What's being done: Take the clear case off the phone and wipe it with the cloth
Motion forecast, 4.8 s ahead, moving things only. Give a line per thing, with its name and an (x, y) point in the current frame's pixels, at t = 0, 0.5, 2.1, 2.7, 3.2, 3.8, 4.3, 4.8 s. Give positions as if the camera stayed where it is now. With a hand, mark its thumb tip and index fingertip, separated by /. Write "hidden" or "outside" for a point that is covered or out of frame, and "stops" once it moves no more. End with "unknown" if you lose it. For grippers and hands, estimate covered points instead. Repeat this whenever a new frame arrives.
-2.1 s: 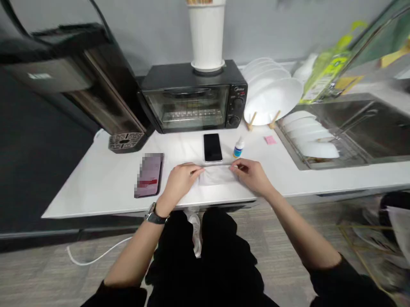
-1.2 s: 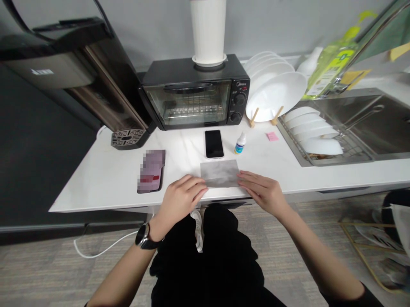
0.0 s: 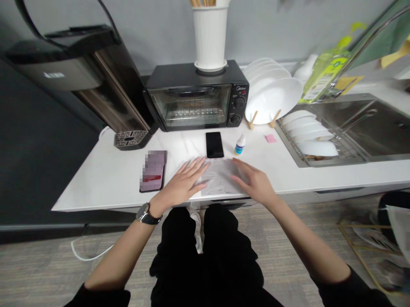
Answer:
small white and blue spray bottle: (240, 145) (242, 141) (249, 141) (234, 170) (229, 167) (260, 134) (256, 134) (256, 134)
pink phone with black screen: (215, 145) (215, 145) (215, 145) (215, 145) (215, 145) (215, 145) (215, 145) (213, 137)
clear phone case: (215, 145) (215, 145) (215, 145) (215, 145) (215, 145) (215, 145) (215, 145) (213, 137)
left hand: (207, 184)/(210, 164) (243, 137)/(246, 134) (235, 141)/(240, 128) (211, 180)/(210, 162) (214, 184)/(209, 162) (213, 184)/(211, 163) (206, 161)/(201, 148) (217, 142)/(208, 129)
right hand: (232, 176)/(232, 160) (232, 140)/(231, 142) (239, 139)/(242, 137) (230, 172)/(216, 163) (233, 170)/(219, 165) (251, 141)/(260, 120) (255, 141)/(254, 138) (216, 134)/(211, 137)

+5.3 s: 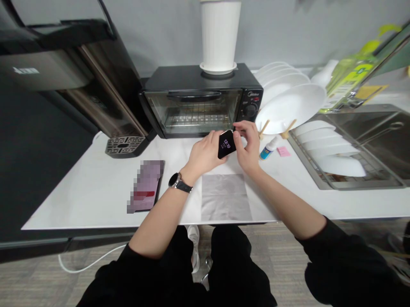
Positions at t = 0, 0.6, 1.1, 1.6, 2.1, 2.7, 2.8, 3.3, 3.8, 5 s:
pink phone with black screen: (224, 145) (227, 148) (227, 149) (229, 150) (219, 137) (221, 138) (220, 138) (218, 135) (192, 133) (220, 151)
clear phone case: (224, 145) (228, 147) (227, 149) (229, 150) (220, 137) (223, 138) (222, 138) (224, 136) (233, 155) (234, 158)
left hand: (223, 154)/(222, 134) (223, 154)/(223, 139) (223, 154)/(225, 138) (225, 156)/(232, 133) (222, 147)/(217, 122) (227, 151)/(219, 119) (228, 151)/(220, 119) (229, 143)/(219, 124) (189, 114)/(205, 115) (227, 161)/(225, 146)
right hand: (236, 131)/(231, 129) (237, 129)/(231, 137) (238, 128)/(232, 137) (239, 127)/(236, 139) (233, 134)/(224, 134) (239, 133)/(227, 139) (237, 131)/(226, 136) (235, 132)/(228, 134) (243, 129)/(239, 128) (240, 132)/(235, 131)

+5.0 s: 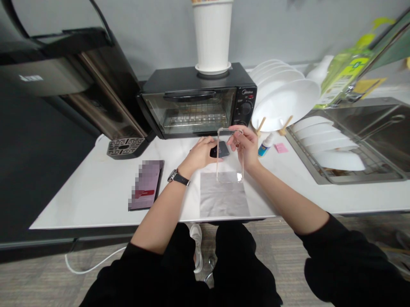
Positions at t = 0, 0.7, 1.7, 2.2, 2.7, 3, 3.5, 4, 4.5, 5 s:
gray cleaning cloth: (224, 194) (224, 194) (226, 194) (219, 141) (210, 144) (208, 159) (218, 145) (212, 162) (216, 151) (219, 155)
pink phone with black screen: (218, 150) (217, 151) (194, 154) stops
clear phone case: (230, 155) (228, 157) (219, 151) (215, 157) (215, 152) (204, 145) (218, 154) (211, 148) (212, 148) (217, 154)
left hand: (224, 159)/(223, 145) (225, 160)/(226, 145) (215, 131)/(234, 133) (213, 132)/(222, 139) (204, 129)/(222, 126) (189, 128)/(202, 121) (210, 132)/(225, 130) (194, 128)/(209, 123) (199, 127)/(213, 120) (213, 133)/(228, 129)
right hand: (234, 129)/(230, 129) (231, 132)/(227, 131) (234, 191)/(234, 183) (214, 138)/(212, 136) (210, 151)/(204, 152) (209, 163)/(207, 168) (218, 139)/(215, 139) (207, 157)/(207, 160) (216, 142)/(214, 144) (215, 143)/(215, 145)

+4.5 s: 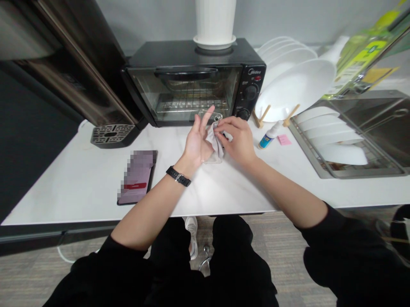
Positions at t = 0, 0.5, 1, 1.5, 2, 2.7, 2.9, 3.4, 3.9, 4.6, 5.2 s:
gray cleaning cloth: (216, 142) (219, 145) (212, 148) (222, 140) (213, 147) (218, 138) (219, 138) (203, 149) (215, 136) (209, 149) (214, 134)
clear phone case: (211, 138) (217, 145) (197, 130) (215, 143) (215, 144) (214, 141) (215, 147) (203, 134) (215, 142) (210, 138) (215, 143)
left hand: (197, 113)/(213, 106) (212, 121)/(230, 117) (179, 109)/(194, 101) (213, 117)/(227, 113) (209, 117)/(226, 113) (205, 114)/(221, 108) (214, 121)/(232, 120) (186, 114)/(201, 105) (200, 115)/(216, 109) (195, 116)/(211, 109) (202, 117)/(219, 113)
right hand: (216, 132)/(213, 134) (215, 132)/(214, 134) (210, 141)/(209, 145) (225, 125)/(223, 130) (212, 135)/(210, 138) (222, 129)/(215, 130) (224, 125)/(217, 124) (203, 151)/(202, 150) (216, 132)/(213, 134) (205, 146)/(203, 148) (215, 132)/(212, 134)

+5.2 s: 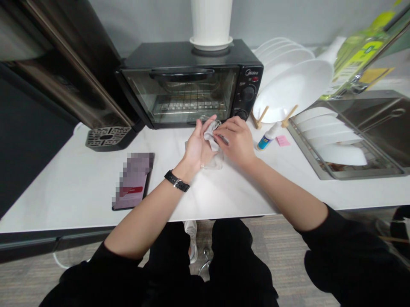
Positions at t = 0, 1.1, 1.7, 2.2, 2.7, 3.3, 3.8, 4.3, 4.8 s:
gray cleaning cloth: (212, 136) (205, 145) (218, 135) (202, 147) (215, 135) (209, 148) (205, 143) (218, 136) (200, 149)
clear phone case: (213, 145) (199, 134) (216, 154) (193, 133) (216, 149) (211, 144) (202, 136) (217, 152) (194, 133)
left hand: (199, 119)/(216, 114) (181, 113)/(197, 108) (212, 125)/(228, 128) (173, 114)/(190, 107) (208, 122)/(223, 121) (201, 121)/(217, 116) (185, 113)/(202, 107) (213, 126)/(228, 125) (175, 116)/(188, 108)
right hand: (213, 134)/(209, 136) (205, 145)/(205, 149) (216, 131)/(212, 133) (202, 151)/(204, 155) (218, 130)/(215, 133) (205, 146)/(202, 149) (207, 142)/(204, 146) (216, 129)/(211, 132) (201, 151)/(200, 155)

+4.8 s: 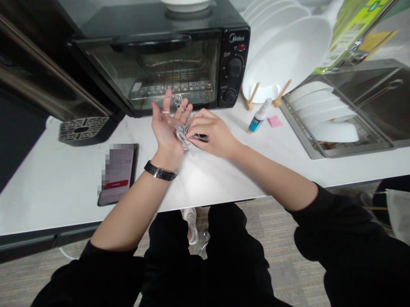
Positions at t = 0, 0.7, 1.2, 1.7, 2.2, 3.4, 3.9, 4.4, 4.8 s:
gray cleaning cloth: (184, 136) (203, 120) (195, 130) (189, 132) (201, 119) (201, 118) (187, 140) (194, 132) (202, 120)
clear phone case: (177, 119) (205, 134) (202, 133) (179, 116) (207, 137) (205, 135) (187, 124) (191, 123) (202, 137)
left hand: (152, 99)/(168, 90) (190, 103)/(209, 99) (183, 104)/(201, 98) (150, 96)/(166, 85) (193, 108)/(212, 105) (191, 103)/(211, 102) (167, 102)/(186, 97) (167, 96)/(187, 91) (195, 104)/(216, 107)
right hand: (185, 138)/(185, 142) (203, 111)/(201, 117) (191, 126)/(191, 129) (189, 132)/(191, 138) (200, 114)/(199, 116) (202, 112)/(200, 115) (185, 142)/(186, 143) (193, 127)/(194, 130) (201, 112)/(201, 115)

